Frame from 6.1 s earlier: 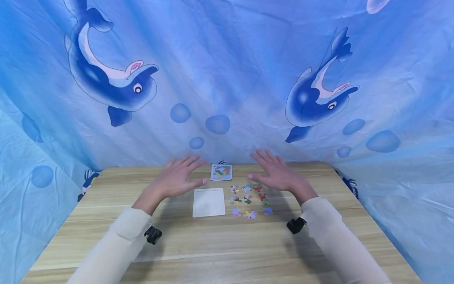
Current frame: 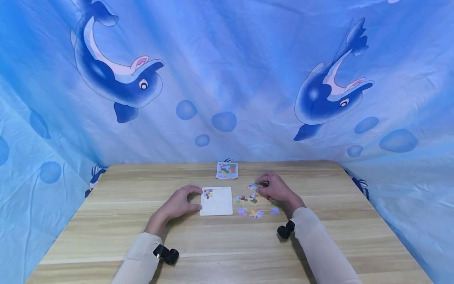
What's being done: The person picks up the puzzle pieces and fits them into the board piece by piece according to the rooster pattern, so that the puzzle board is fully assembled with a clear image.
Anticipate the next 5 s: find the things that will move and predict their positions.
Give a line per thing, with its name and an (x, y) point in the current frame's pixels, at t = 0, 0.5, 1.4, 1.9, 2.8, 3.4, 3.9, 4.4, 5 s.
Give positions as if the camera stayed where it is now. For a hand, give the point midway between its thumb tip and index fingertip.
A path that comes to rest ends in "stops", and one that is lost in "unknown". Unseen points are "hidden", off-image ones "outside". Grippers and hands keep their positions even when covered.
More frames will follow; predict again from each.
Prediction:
light blue puzzle piece: (254, 187) (252, 186) (236, 188) (224, 190) (217, 192) stops
right hand: (252, 188) (251, 188) (234, 190) (222, 191) (214, 193) (214, 193) (212, 193) (210, 194) (219, 189)

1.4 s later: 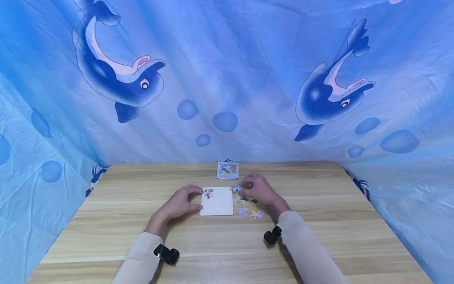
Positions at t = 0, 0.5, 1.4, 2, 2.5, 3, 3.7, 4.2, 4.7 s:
light blue puzzle piece: (236, 189) (224, 190) (217, 192) stops
right hand: (235, 190) (223, 191) (215, 193) (215, 193) (212, 193) (211, 194) (219, 189) (253, 186) (262, 188)

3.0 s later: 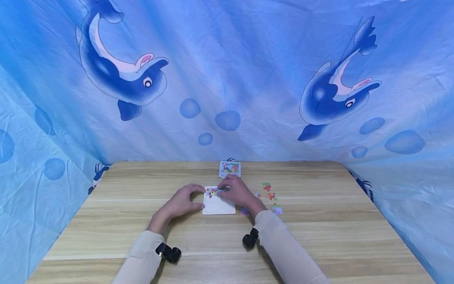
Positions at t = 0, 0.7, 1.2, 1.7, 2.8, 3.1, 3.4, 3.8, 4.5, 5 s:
green and red corner puzzle piece: (267, 186) (267, 186) (267, 186) (268, 187) (268, 186) (268, 187) (267, 186) (264, 187) (244, 188) (233, 190)
right hand: (213, 193) (222, 189) (255, 185) (264, 188) (266, 188) (266, 188) (265, 188) (262, 186) (241, 187) (230, 189)

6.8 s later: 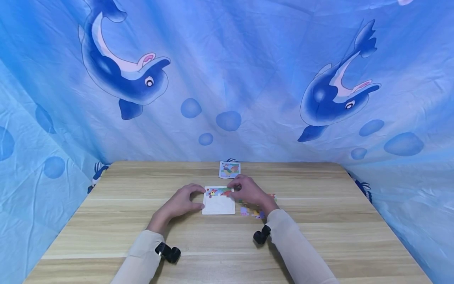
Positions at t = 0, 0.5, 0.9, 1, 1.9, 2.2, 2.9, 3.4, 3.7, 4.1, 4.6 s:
green and yellow edge puzzle piece: (243, 199) (243, 199) (243, 199) (243, 199) (243, 199) (243, 199) (243, 199) (241, 197) (234, 196) (221, 199) (212, 198)
right hand: (224, 193) (222, 193) (227, 192) (230, 192) (243, 201) (242, 202) (242, 202) (240, 200) (233, 198) (220, 199) (211, 199)

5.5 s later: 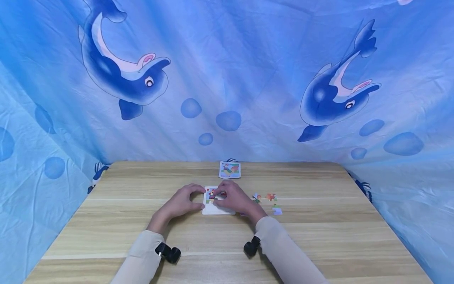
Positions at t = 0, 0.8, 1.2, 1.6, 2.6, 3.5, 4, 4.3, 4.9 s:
puzzle piece with dark green wing: (256, 197) (256, 197) (256, 197) (256, 198) (257, 199) (256, 199) (255, 196) (248, 194) (230, 197)
right hand: (208, 201) (203, 202) (205, 200) (229, 192) (257, 200) (256, 202) (255, 199) (247, 197) (229, 199)

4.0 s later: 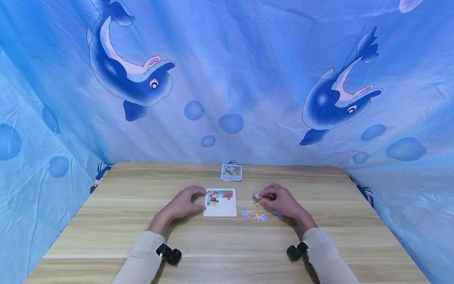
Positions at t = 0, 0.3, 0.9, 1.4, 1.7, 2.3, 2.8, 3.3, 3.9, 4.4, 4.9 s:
puzzle piece with dark green wing: (257, 198) (250, 196) (232, 199) (222, 200) stops
right hand: (256, 201) (249, 199) (230, 201) (221, 201) (220, 203) (219, 203) (218, 202) (216, 203) (216, 204) (230, 202) (267, 200)

